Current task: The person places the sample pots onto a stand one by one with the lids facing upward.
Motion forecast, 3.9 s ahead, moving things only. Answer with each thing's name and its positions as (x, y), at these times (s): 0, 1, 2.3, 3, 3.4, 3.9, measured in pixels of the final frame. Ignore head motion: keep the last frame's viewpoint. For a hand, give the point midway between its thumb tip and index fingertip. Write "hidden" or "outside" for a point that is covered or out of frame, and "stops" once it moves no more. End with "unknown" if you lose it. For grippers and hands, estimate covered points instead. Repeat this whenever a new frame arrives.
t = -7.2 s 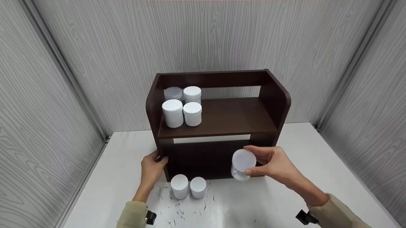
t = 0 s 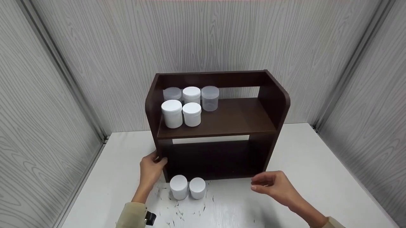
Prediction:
right hand: (248, 180) (229, 190) (196, 182) stops

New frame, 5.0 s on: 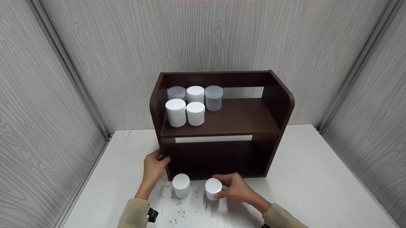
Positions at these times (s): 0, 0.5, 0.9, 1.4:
short white sample pot: (213, 189) (225, 186) (232, 181) (237, 170)
right hand: (211, 183) (222, 179) (228, 174) (235, 163)

